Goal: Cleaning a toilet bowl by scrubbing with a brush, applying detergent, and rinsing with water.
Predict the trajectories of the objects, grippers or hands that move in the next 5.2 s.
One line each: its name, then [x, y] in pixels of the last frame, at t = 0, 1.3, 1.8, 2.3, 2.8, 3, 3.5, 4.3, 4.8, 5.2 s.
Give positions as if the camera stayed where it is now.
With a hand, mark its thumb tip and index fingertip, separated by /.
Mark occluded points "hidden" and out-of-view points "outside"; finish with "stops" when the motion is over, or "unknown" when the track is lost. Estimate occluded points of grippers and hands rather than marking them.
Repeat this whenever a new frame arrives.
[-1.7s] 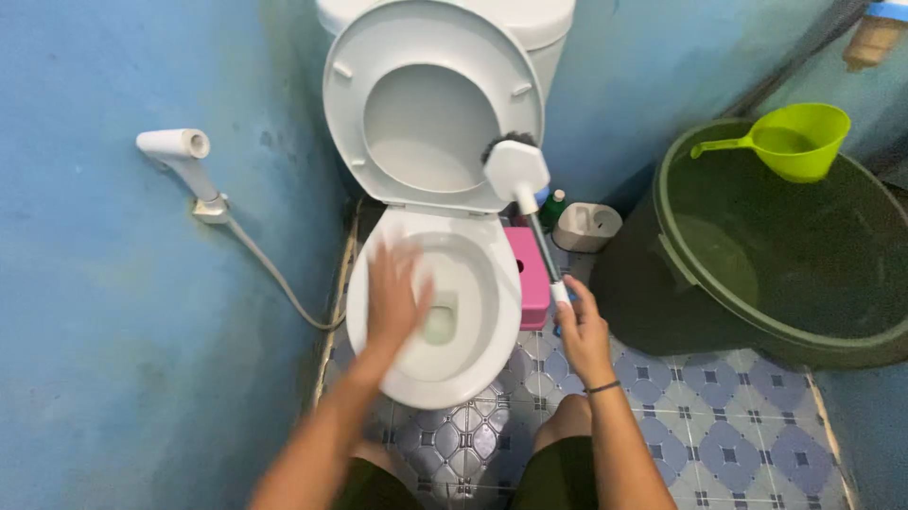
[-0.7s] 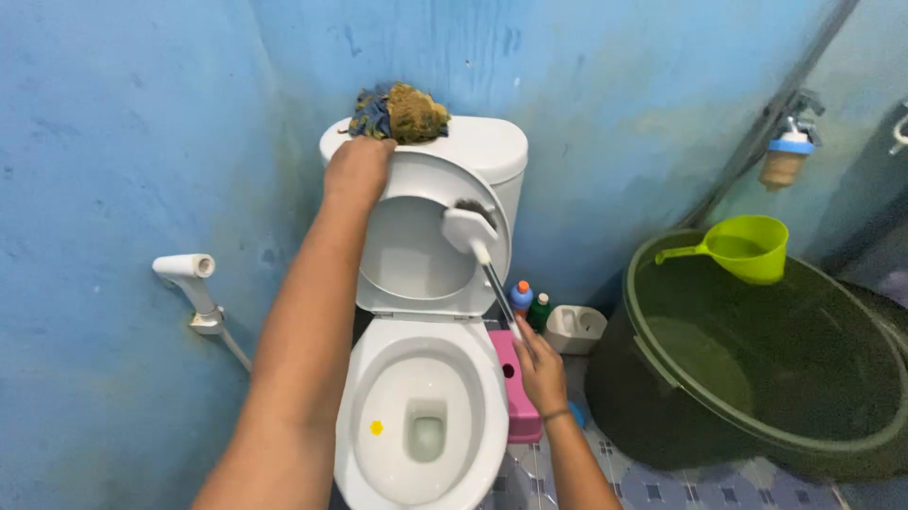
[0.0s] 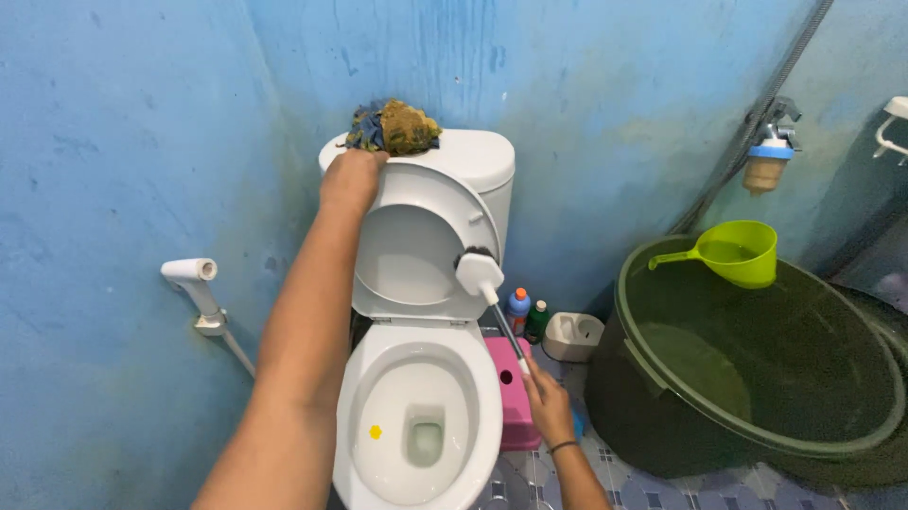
white long-handled toilet brush: [497, 309] [503, 289] [505, 284] [503, 278] [498, 250] [512, 308] [520, 287] [520, 290] [497, 301] [497, 300]
left hand: [371, 171]/[387, 156] [361, 179]/[382, 174] [365, 173]/[380, 174] [360, 186]/[378, 172] [361, 187]/[378, 178] [366, 180]/[380, 179] [376, 179]/[386, 183] [365, 178]/[384, 170] stops
right hand: [524, 377]/[525, 355] [535, 356]/[535, 328] [557, 349]/[547, 318] [576, 330]/[558, 299] [580, 297]/[560, 266] [587, 347]/[566, 321] [598, 334]/[579, 305] [578, 346]/[570, 316] [527, 364]/[527, 342] [519, 366]/[522, 340]

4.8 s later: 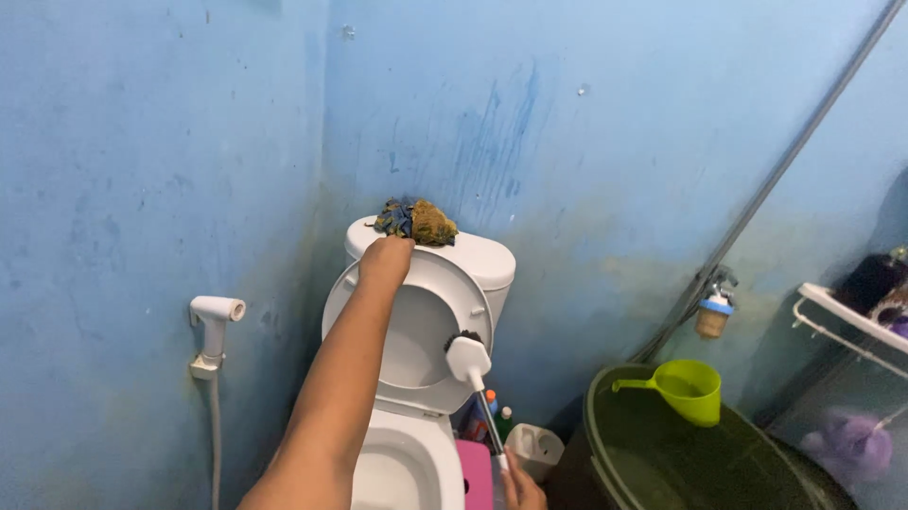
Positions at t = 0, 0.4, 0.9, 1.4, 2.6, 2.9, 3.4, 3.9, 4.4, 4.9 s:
white long-handled toilet brush: [482, 397] [482, 395] [484, 393] [425, 426] [370, 401] [378, 407] [370, 346] [379, 313] [451, 309] [448, 309]
left hand: [388, 261]/[405, 255] [389, 259]/[403, 257] [385, 263]/[401, 259] [389, 258]/[402, 258] [395, 248]/[403, 258] [395, 249]/[406, 259] [392, 247]/[402, 256] [402, 255]/[404, 250] [428, 239]/[412, 252] [435, 229]/[407, 255]
right hand: [504, 468]/[505, 444] [496, 468]/[501, 441] [499, 464]/[503, 439] [482, 478]/[466, 451] [410, 446]/[401, 424] [421, 453]/[410, 431] [404, 396]/[400, 376] [412, 376]/[410, 351] [486, 387]/[487, 360] [490, 387]/[485, 358]

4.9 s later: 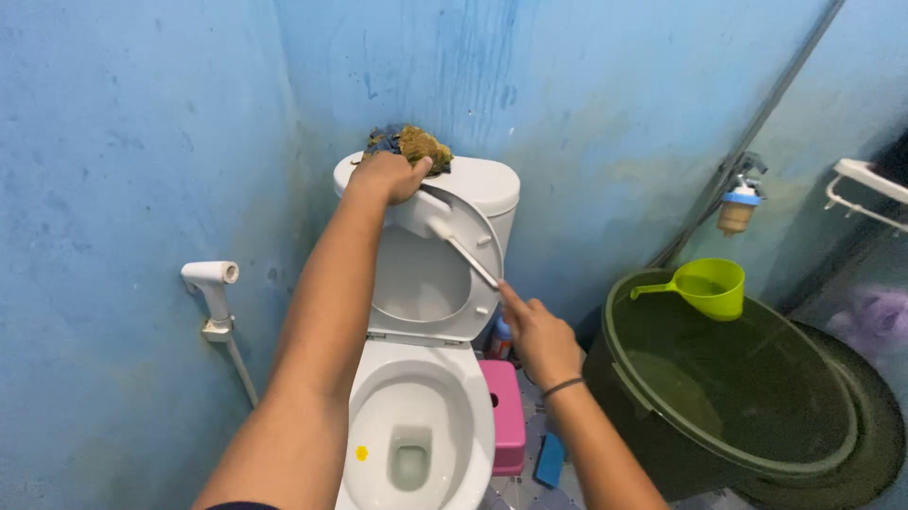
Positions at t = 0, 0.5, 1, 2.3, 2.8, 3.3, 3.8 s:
white long-handled toilet brush: [454, 242] [426, 257] [420, 257] [475, 346] [437, 350] [416, 377] [456, 405]
white bidet sprayer: [213, 283] [213, 283] [213, 283] [218, 233] [372, 390] [369, 390] [285, 310]
left hand: [427, 158]/[403, 191] [429, 163]/[400, 185] [425, 171]/[409, 177] [232, 224]/[209, 218] [386, 385]/[366, 393] [389, 386]/[372, 399] [308, 332]/[294, 298]
right hand: [508, 314]/[499, 286] [485, 312]/[472, 288] [475, 307]/[464, 283] [501, 420]/[503, 399] [467, 429]/[466, 403] [449, 453]/[430, 440] [483, 477]/[475, 464]

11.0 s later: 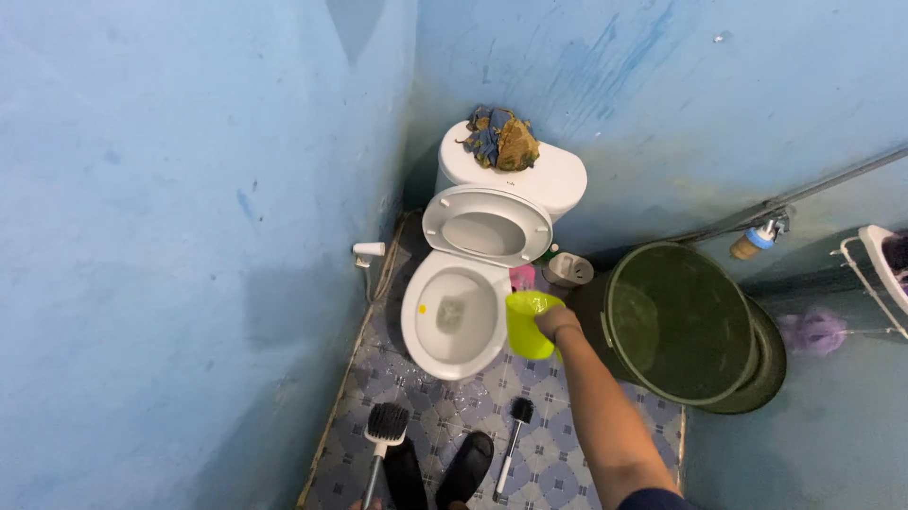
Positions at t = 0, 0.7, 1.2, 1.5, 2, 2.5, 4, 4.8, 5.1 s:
white long-handled toilet brush: hidden hidden [415, 449] [433, 420] [433, 416] [420, 390] [479, 324] [482, 307] [486, 305]
lime green water dipper: [531, 324] [521, 328] [658, 345] [680, 358] [684, 374] stops
right hand: [535, 316]/[551, 318] [534, 307]/[540, 307] [681, 376]/[682, 378] [672, 386]/[683, 373] [657, 404]/[680, 402] [535, 448]/[536, 443] [495, 329]/[510, 317] [499, 343]/[500, 327] [509, 344]/[506, 326]

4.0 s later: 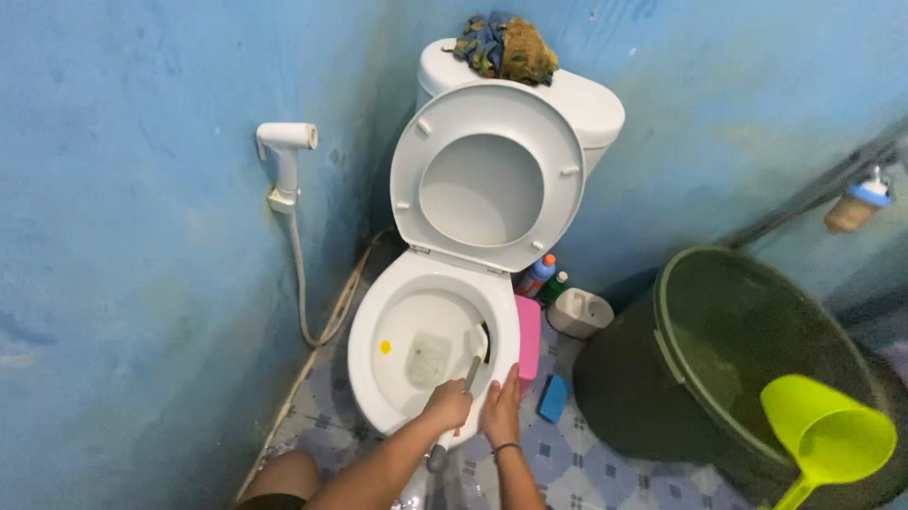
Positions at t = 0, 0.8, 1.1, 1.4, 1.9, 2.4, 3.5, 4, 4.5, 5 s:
white long-handled toilet brush: [472, 371] [478, 335] [485, 331] [492, 346] [484, 343] [490, 330] [467, 325] [475, 325] [471, 320] [458, 316]
left hand: [461, 396]/[467, 403] [429, 376]/[412, 356] [405, 389]/[381, 360] [402, 387]/[382, 358] [393, 399]/[383, 362] stops
right hand: [497, 380]/[517, 363] [509, 393]/[507, 369] [525, 393]/[518, 364] [527, 418]/[523, 389] [514, 403]/[512, 389] [522, 382]/[519, 370] [493, 366]/[493, 356] [506, 367]/[508, 359] [502, 355]/[502, 346] [486, 346]/[488, 333]

